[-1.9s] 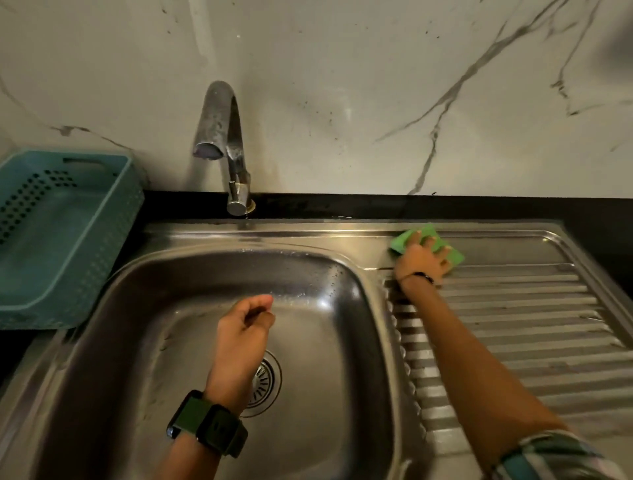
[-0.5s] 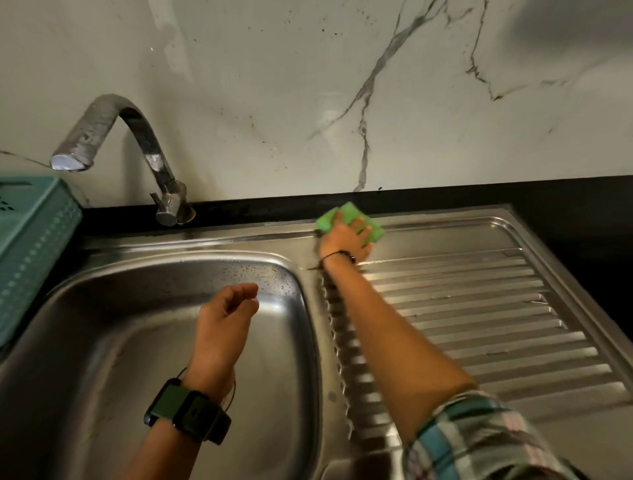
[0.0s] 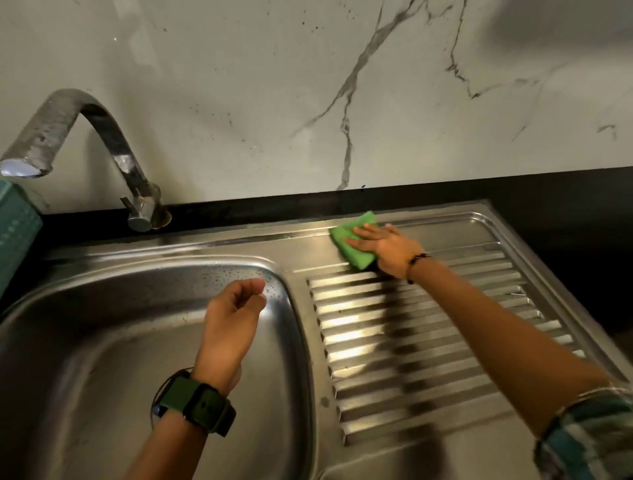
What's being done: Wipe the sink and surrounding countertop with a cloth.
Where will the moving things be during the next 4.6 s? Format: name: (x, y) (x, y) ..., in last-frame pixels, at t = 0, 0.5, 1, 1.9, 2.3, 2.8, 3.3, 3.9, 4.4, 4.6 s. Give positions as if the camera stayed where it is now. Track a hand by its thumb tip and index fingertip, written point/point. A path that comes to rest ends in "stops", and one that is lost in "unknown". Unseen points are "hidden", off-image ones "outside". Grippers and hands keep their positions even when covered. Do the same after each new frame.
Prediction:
green cloth: (357, 240) (407, 227) (342, 242) (336, 264) (445, 254) (404, 280) (386, 271) (466, 248) (329, 273) (243, 289)
left hand: (262, 293)/(267, 277) (290, 279)/(294, 261) (311, 275)/(319, 259) (336, 274)/(346, 259) (340, 276)/(346, 263) (325, 296)/(331, 280) (310, 312)/(317, 298) (299, 332)/(310, 320) (297, 326)/(308, 313) (255, 327)/(263, 307)
right hand: (375, 252)/(346, 233) (393, 238)/(406, 230) (359, 257)/(332, 244) (315, 299)/(312, 272) (466, 268)/(440, 243) (401, 297)/(396, 278) (399, 278)/(381, 260) (472, 259)/(480, 252) (333, 286)/(339, 276) (251, 292)/(257, 301)

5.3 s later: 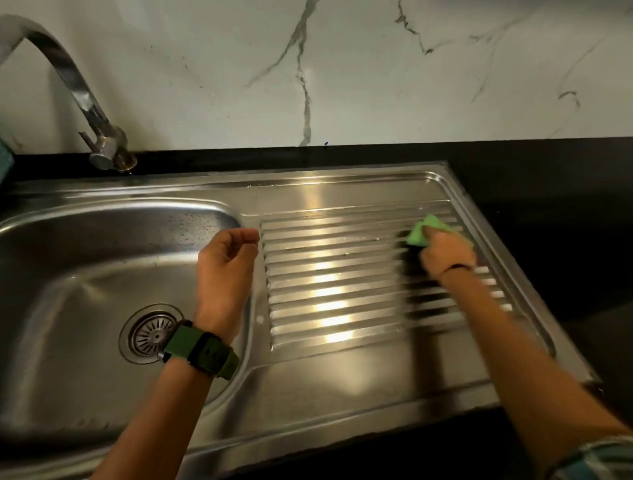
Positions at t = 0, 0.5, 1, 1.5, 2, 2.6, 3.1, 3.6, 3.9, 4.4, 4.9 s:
green cloth: (432, 232) (277, 274) (396, 243) (373, 260) (367, 254) (421, 273) (388, 293) (313, 331) (490, 306) (296, 373) (491, 327)
left hand: (250, 242)/(260, 230) (276, 231)/(287, 219) (306, 243)/(315, 236) (290, 235)/(296, 228) (302, 243)/(310, 234) (316, 242)/(323, 233) (326, 244)/(334, 235) (342, 246)/(353, 240) (328, 249)/(338, 239) (300, 271)/(310, 267) (291, 294)/(299, 289)
right hand: (431, 251)/(426, 231) (280, 268)/(264, 258) (387, 263)/(380, 237) (381, 278)/(361, 249) (355, 273)/(362, 248) (433, 296)/(412, 259) (367, 306)/(373, 284) (306, 349)/(297, 317) (495, 331)/(475, 287) (276, 397)/(277, 346) (498, 355)/(475, 313)

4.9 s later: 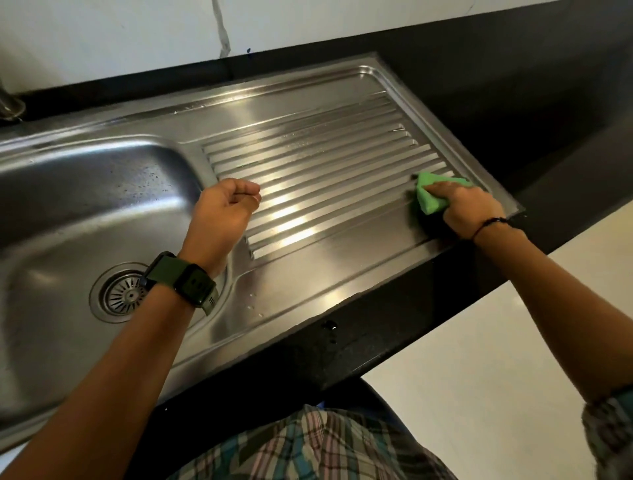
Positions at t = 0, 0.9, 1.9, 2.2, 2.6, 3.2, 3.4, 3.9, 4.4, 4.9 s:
green cloth: (439, 191) (246, 299) (421, 230) (452, 215) (484, 193) (473, 181) (436, 140) (391, 92) (356, 75) (350, 86)
left hand: (255, 196)/(262, 186) (233, 217)/(239, 209) (363, 195)/(372, 187) (401, 178)/(407, 170) (367, 220)/(360, 202) (361, 210)/(344, 182) (361, 205)/(344, 176) (359, 203)/(343, 169) stops
right hand: (448, 211)/(425, 183) (230, 326)/(227, 281) (419, 250)/(401, 223) (466, 228)/(436, 204) (476, 211)/(472, 181) (468, 198)/(462, 164) (428, 162)/(428, 131) (386, 112)/(384, 88) (352, 89)/(347, 73) (360, 101)/(339, 77)

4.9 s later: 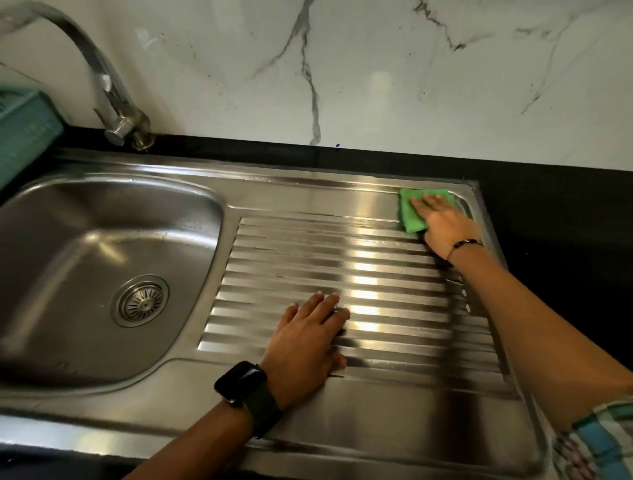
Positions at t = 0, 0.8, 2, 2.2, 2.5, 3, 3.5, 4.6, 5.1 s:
green cloth: (424, 209) (271, 186) (218, 265) (221, 296) (95, 418) outside outside outside outside
left hand: (347, 349)/(354, 300) (279, 336)/(274, 273) (202, 344)/(212, 320) (158, 346)/(175, 324) (56, 378)/(89, 329) outside outside outside outside
right hand: (430, 227)/(416, 196) (255, 199)/(270, 177) (244, 277)/(205, 260) (238, 314)/(204, 287) (99, 441)/(64, 403) outside (20, 416)/outside outside outside

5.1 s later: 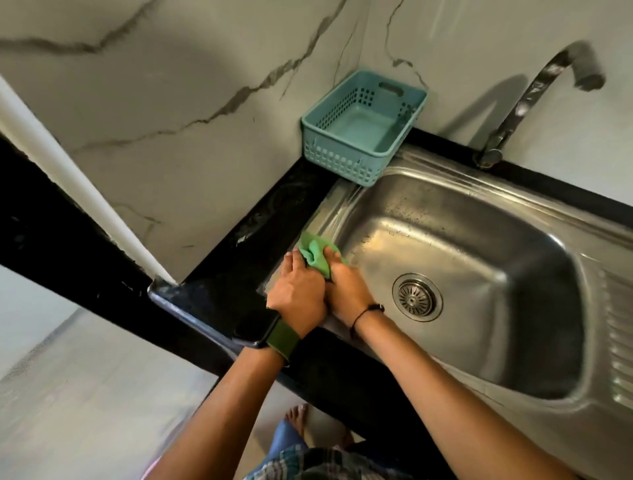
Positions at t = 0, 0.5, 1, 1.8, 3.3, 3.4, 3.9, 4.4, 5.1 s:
green cloth: (318, 252) (348, 194) (407, 331) (388, 321) (532, 252) (527, 249) (518, 261) (459, 185) (359, 243)
left hand: (316, 284)/(311, 247) (317, 273)/(319, 227) (330, 272)/(333, 230) (338, 282)/(343, 234) (444, 326)/(430, 274) (434, 313)/(419, 262) (365, 276)/(349, 233) (383, 265)/(362, 220) (371, 242)/(358, 201)
right hand: (324, 275)/(320, 245) (338, 213)/(356, 194) (415, 351)/(413, 354) (397, 334)/(385, 334) (542, 253)/(532, 249) (534, 245)/(524, 245) (532, 256)/(517, 260) (443, 183)/(454, 183) (365, 249)/(353, 233)

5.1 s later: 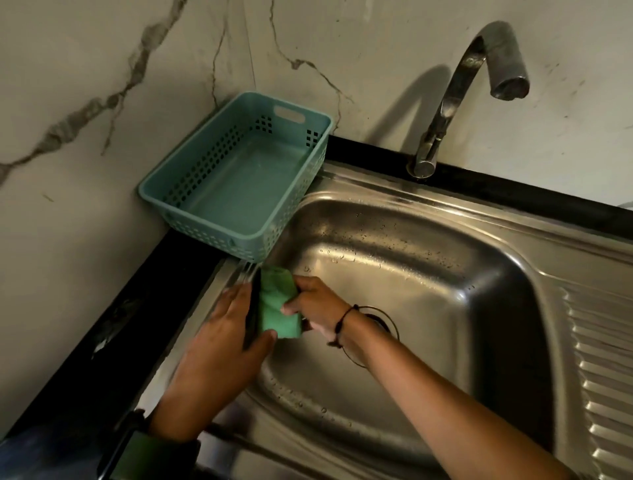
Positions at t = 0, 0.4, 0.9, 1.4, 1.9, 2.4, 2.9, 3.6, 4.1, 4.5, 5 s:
green cloth: (279, 302) (267, 305) (251, 411) (186, 416) outside outside outside outside outside outside outside
left hand: (275, 322)/(255, 264) (225, 329)/(238, 282) (197, 385)/(217, 329) (173, 395)/(181, 395) (278, 431)/(311, 372) outside outside outside outside (631, 451)/outside outside
right hand: (285, 311)/(272, 288) (266, 316)/(256, 294) (272, 423)/(221, 404) (186, 432)/(177, 409) outside outside outside outside outside/(629, 433) outside outside

